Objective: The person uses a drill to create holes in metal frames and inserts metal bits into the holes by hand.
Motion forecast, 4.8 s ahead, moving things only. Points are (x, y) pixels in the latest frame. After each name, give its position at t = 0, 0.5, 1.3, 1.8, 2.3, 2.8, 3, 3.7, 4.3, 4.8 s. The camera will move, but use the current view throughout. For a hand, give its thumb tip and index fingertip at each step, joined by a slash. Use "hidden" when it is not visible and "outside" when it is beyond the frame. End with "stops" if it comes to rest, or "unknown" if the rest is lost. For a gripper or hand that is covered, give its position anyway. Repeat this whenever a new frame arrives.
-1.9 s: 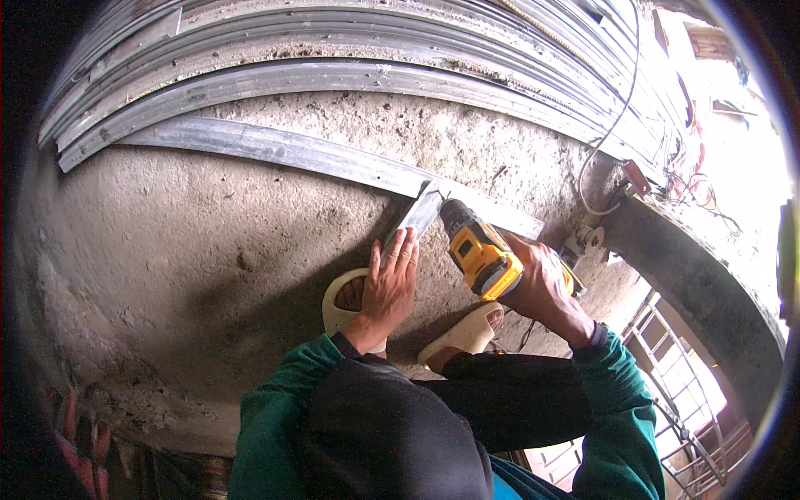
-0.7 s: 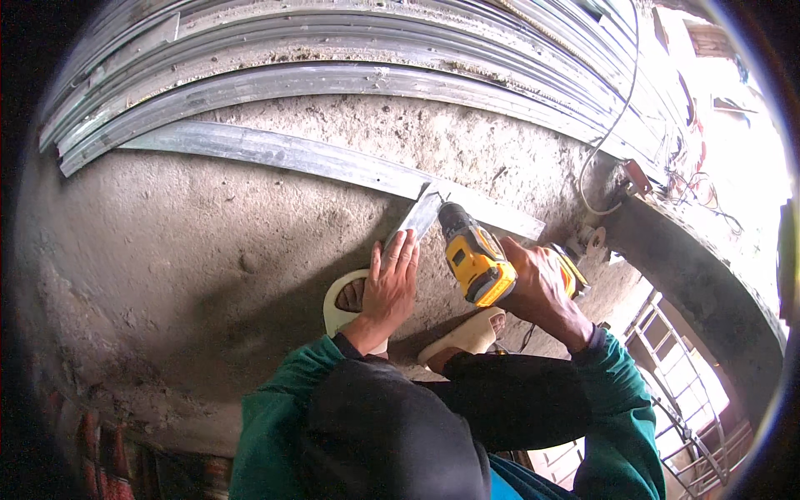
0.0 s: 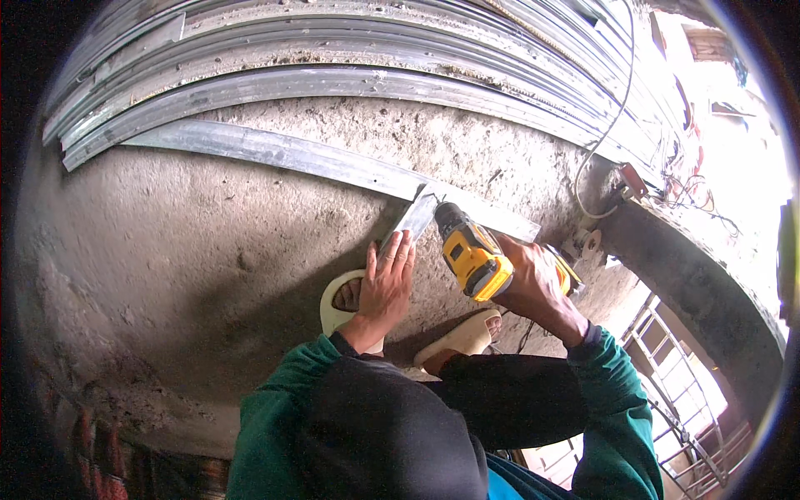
yellow and black cordless drill: (476, 259) (452, 255) (472, 258) (490, 278) (460, 326) (480, 322) (461, 332) (454, 341) (437, 345) (426, 351)
left hand: (408, 276)/(411, 240) (406, 278)/(401, 251) (416, 268)/(422, 233) (413, 272)/(416, 233) (430, 239)/(456, 267) (473, 259)/(491, 271) (470, 262)/(463, 278) (459, 264)/(455, 285) (436, 274)/(430, 288) (427, 286)/(422, 292)
right hand: (480, 271)/(495, 252) (479, 272)/(485, 250) (497, 275)/(503, 250) (497, 303)/(502, 270) (471, 320)/(472, 295) (479, 327)/(488, 297) (472, 325)/(474, 304) (468, 326)/(472, 304) (465, 330)/(464, 311) (452, 338)/(456, 328)

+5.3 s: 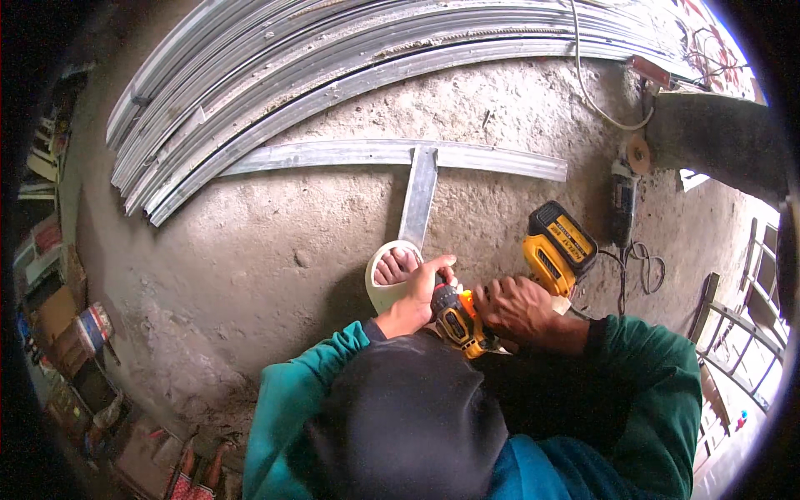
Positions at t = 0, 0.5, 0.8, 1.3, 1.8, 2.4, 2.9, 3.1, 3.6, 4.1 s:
yellow and black cordless drill: (461, 322) (512, 275) (608, 244) (597, 235) (586, 236) (579, 217) (580, 213) (595, 214) (588, 222) (580, 225)
short galvanized metal angle bar: (416, 212) (416, 212) (431, 199) (379, 262) (350, 258) (152, 379) (299, 256) (332, 235) (342, 275) (392, 248)
left hand: (452, 250)/(448, 269) (434, 211)/(426, 214) (423, 216)/(392, 196) (357, 207)/(350, 195) (295, 219)/(327, 196) unknown
right hand: (487, 307)/(489, 290) (539, 267)/(537, 244) (612, 256)/(618, 220) (594, 263)/(595, 230) (585, 257)/(587, 236) (583, 238)/(577, 226) (578, 245)/(583, 217) (581, 244)/(587, 218) (579, 251)/(578, 232) (573, 252)/(576, 233)

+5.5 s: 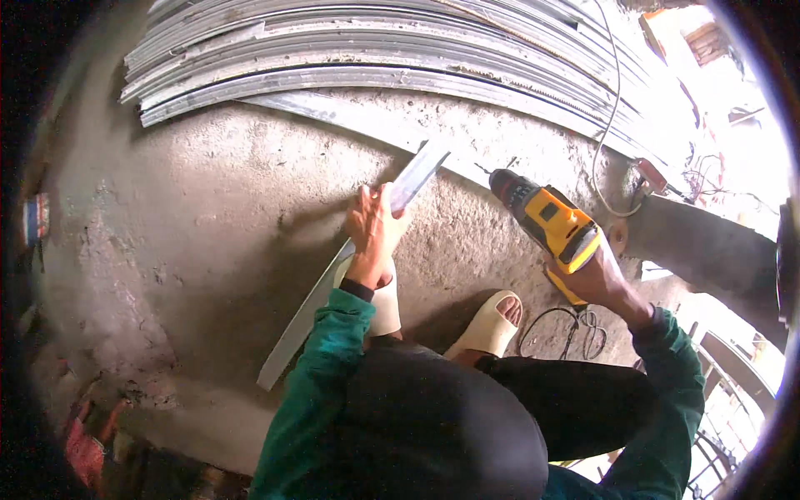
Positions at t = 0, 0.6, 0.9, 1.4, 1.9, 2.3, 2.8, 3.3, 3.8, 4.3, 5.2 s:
yellow and black cordless drill: (555, 224) (504, 175) (506, 181) (512, 172) (508, 156) (512, 156) (514, 155) (515, 165) (512, 168) (515, 171) (509, 165)
short galvanized metal angle bar: (340, 269) (345, 274) (346, 270) (348, 271) (348, 271) (348, 269) (349, 272) (351, 271) (351, 271) (350, 271) (359, 264)
left hand: (401, 206)/(385, 183) (411, 207)/(392, 179) (412, 205)/(394, 178) (414, 205)/(395, 179) (415, 205)/(396, 179) (416, 204)/(397, 178) (414, 207)/(396, 184) (416, 209)/(397, 181) (415, 209)/(398, 183) (414, 209)/(397, 184) (496, 171)/(480, 143)
right hand: (547, 261)/(550, 231) (496, 205)/(508, 181) (501, 208)/(517, 184) (505, 204)/(514, 172) (497, 188)/(509, 159) (513, 193)/(513, 158) (512, 188)/(520, 148) (516, 198)/(519, 159) (515, 203)/(518, 162) (514, 207)/(520, 161) (522, 194)/(523, 166)

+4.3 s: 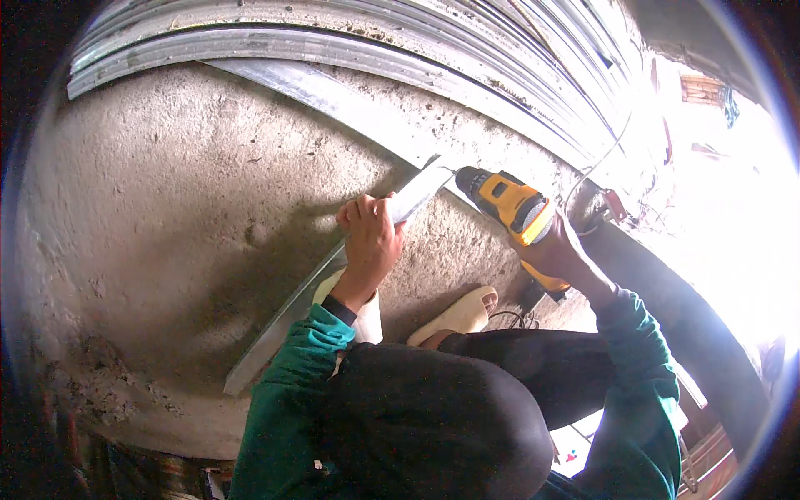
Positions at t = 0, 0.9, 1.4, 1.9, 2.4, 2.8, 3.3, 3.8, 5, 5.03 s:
yellow and black cordless drill: (515, 206) (515, 204) (488, 198) (491, 199) (483, 197) (483, 193) (481, 195) (479, 193) (473, 190) (473, 190)
left hand: (400, 219)/(390, 194) (539, 259)/(540, 238) (562, 225)/(556, 211) (562, 228)/(559, 221) (563, 226)/(557, 221) (557, 224)/(552, 218) (556, 222)/(551, 216) (559, 224)/(553, 217) (547, 224)/(544, 220) (546, 222)/(544, 218)
right hand: (507, 242)/(521, 196) (522, 238)/(529, 210) (504, 245)/(510, 225) (510, 248)/(513, 234) (509, 243)/(510, 232) (509, 239)/(510, 227) (510, 243)/(507, 228) (510, 245)/(505, 219) stops

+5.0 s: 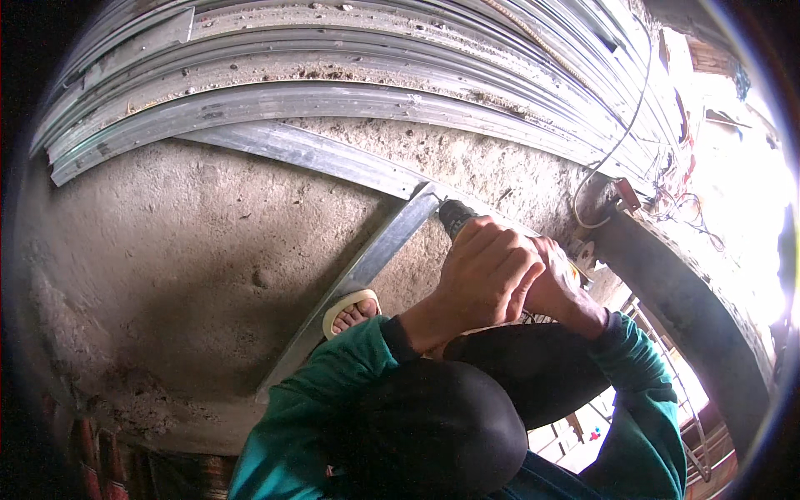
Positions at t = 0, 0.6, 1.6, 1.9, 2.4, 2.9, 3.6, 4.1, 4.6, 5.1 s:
yellow and black cordless drill: (460, 222) (460, 229) (456, 226) (457, 224) (503, 228) (501, 205) (498, 193) (502, 192) (495, 207) (514, 192)
short galvanized metal angle bar: (339, 286) (339, 286) (339, 286) (339, 286) (339, 286) (324, 294) stops
left hand: (532, 263)/(529, 259) (526, 278)/(520, 274) (521, 271)/(518, 267) (521, 267)/(521, 264) (471, 268)/(439, 236) (395, 243)/(373, 224) stops
right hand: (497, 273)/(500, 244) (488, 276)/(489, 251) (489, 274)/(490, 242) (491, 273)/(494, 243) (502, 260)/(507, 233) (500, 233)/(512, 199) (494, 226)/(509, 198) (498, 224)/(504, 196) (495, 237)/(513, 215) (505, 228)/(511, 201)

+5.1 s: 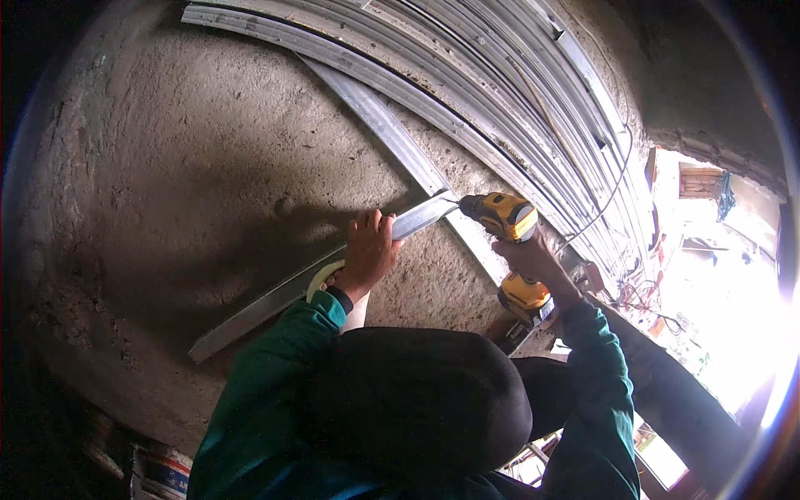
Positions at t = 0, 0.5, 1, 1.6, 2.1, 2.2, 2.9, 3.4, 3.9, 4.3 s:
yellow and black cordless drill: (506, 217) (486, 232) (501, 219) (489, 226) (498, 228) (498, 233) (493, 232) (456, 218) (492, 221) (488, 239)
short galvanized metal angle bar: (310, 275) (308, 279) (307, 281) (309, 279) (307, 280) (311, 278) (408, 222) (406, 208) (319, 259) (308, 268)
right hand: (495, 242)/(502, 228) (482, 255)/(493, 242) (489, 246)/(499, 231) (485, 250)/(494, 241) (485, 252)/(497, 239) (483, 257)/(499, 242) (479, 242)/(488, 225) (458, 232)/(452, 217) (481, 242)/(483, 234) (478, 260)/(486, 243)

